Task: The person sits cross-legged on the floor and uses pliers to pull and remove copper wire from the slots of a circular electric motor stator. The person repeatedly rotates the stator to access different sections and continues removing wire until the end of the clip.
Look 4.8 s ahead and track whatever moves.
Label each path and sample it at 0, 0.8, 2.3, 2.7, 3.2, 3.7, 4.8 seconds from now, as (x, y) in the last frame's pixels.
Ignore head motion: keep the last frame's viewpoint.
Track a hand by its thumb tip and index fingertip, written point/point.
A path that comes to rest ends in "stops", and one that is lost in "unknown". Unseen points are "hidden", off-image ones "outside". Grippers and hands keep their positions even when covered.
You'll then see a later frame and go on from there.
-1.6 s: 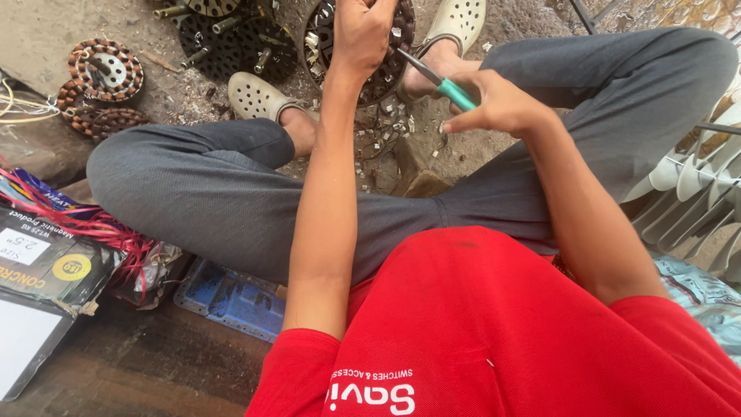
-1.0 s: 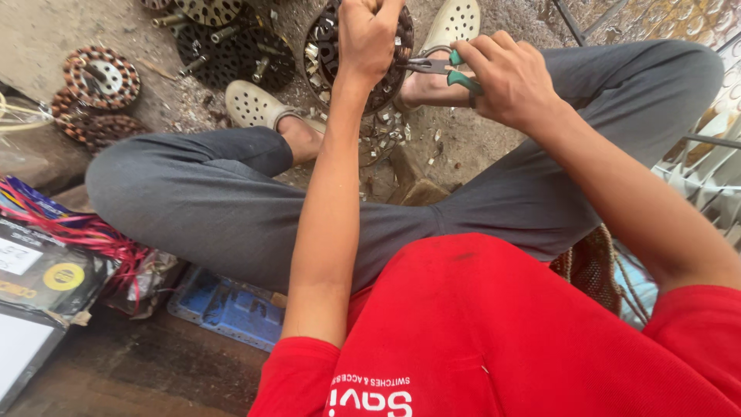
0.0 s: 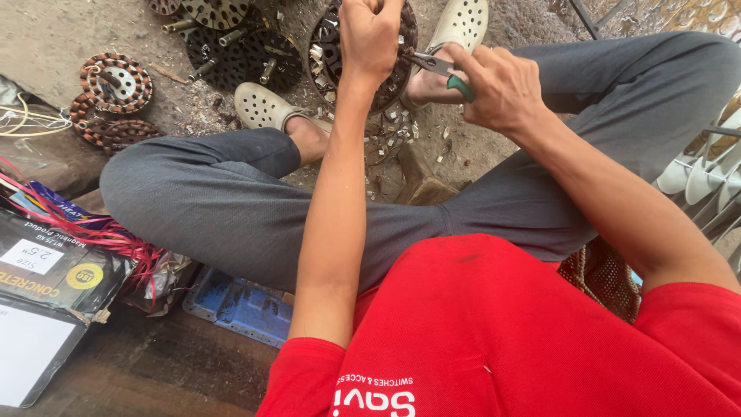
green-handled needle-nose pliers: (449, 71) (434, 99) (431, 114) (443, 98) (438, 92) (423, 109) (421, 85)
left hand: outside/(382, 32) (391, 8)/(365, 41) (389, 5)/(374, 39) (391, 6)/(373, 40) (394, 3)/(381, 32) (392, 6)/(377, 42) (386, 6)/(371, 41)
right hand: (470, 94)/(450, 47) (475, 101)/(412, 97) (434, 138)/(431, 139) (444, 115)/(450, 90) (439, 97)/(435, 100) (431, 105)/(412, 114) (429, 108)/(422, 72)

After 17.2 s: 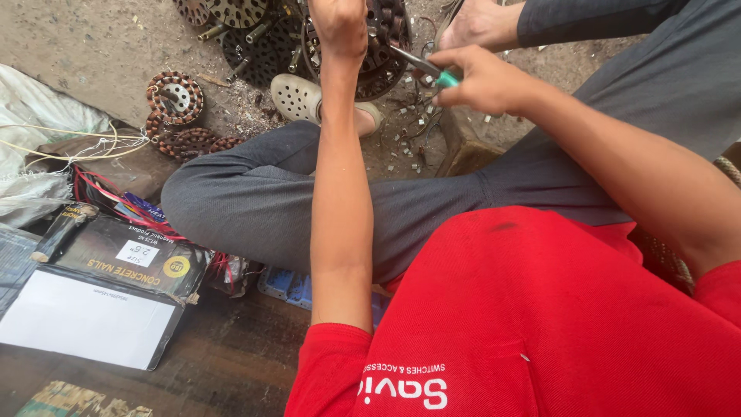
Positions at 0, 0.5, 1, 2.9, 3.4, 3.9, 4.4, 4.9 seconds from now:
green-handled needle-nose pliers: (441, 75) (456, 79) (479, 40) outside (466, 32) (446, 76) (450, 61) (443, 40)
round dark motor stator with copper windings: hidden hidden (358, 36) (360, 20) (355, 23) (361, 32) (367, 37) (362, 28)
small clump of copper wire: (383, 38) (404, 64) hidden hidden hidden hidden hidden hidden
right hand: (440, 97)/(422, 65) (475, 92)/(452, 65) (484, 96)/(453, 60) outside (470, 58)/(457, 33) (452, 98)/(442, 62) (453, 75)/(451, 50) (448, 48)/(442, 34)

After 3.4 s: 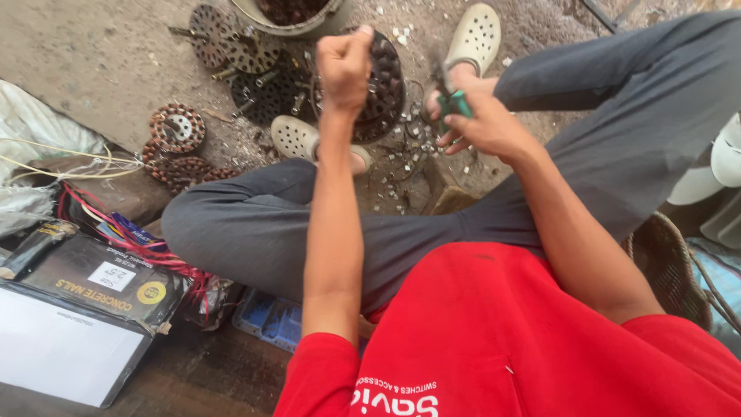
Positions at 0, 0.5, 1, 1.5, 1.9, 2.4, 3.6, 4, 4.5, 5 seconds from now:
green-handled needle-nose pliers: (448, 98) (431, 131) (435, 120) (430, 103) (420, 118) (425, 114) (431, 100) (440, 109) (429, 119) (434, 110)
left hand: (367, 24)/(361, 69) (369, 53)/(356, 90) (366, 68)/(361, 90) unknown
right hand: (452, 119)/(441, 98) (435, 150)/(428, 120) (437, 131)/(436, 111) (433, 109)/(429, 98) (412, 128)/(423, 125) (438, 139)/(407, 134) (445, 116)/(446, 90) (441, 141)/(431, 118) (432, 154)/(419, 128) (433, 130)/(418, 132)

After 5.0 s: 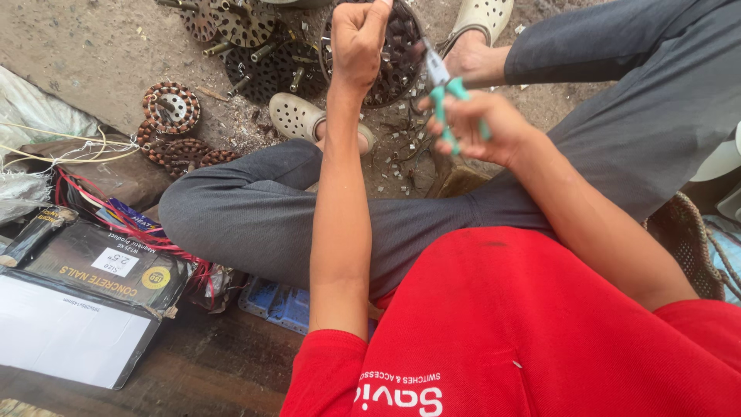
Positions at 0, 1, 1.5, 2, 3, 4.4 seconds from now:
green-handled needle-nose pliers: (443, 83) (480, 73) (457, 63) outside outside (460, 79)
small clump of copper wire: (418, 49) (458, 21) hidden hidden hidden hidden
left hand: outside/(374, 46) (404, 14)/(391, 29) (413, 38)/(407, 53) (411, 34)/(395, 61) (407, 20)/(390, 55) (402, 10)/(388, 29)
right hand: (442, 106)/(426, 108) (479, 110)/(453, 93) (447, 95)/(430, 68) (427, 11)/outside (442, 10)/outside (480, 89)/(479, 77)

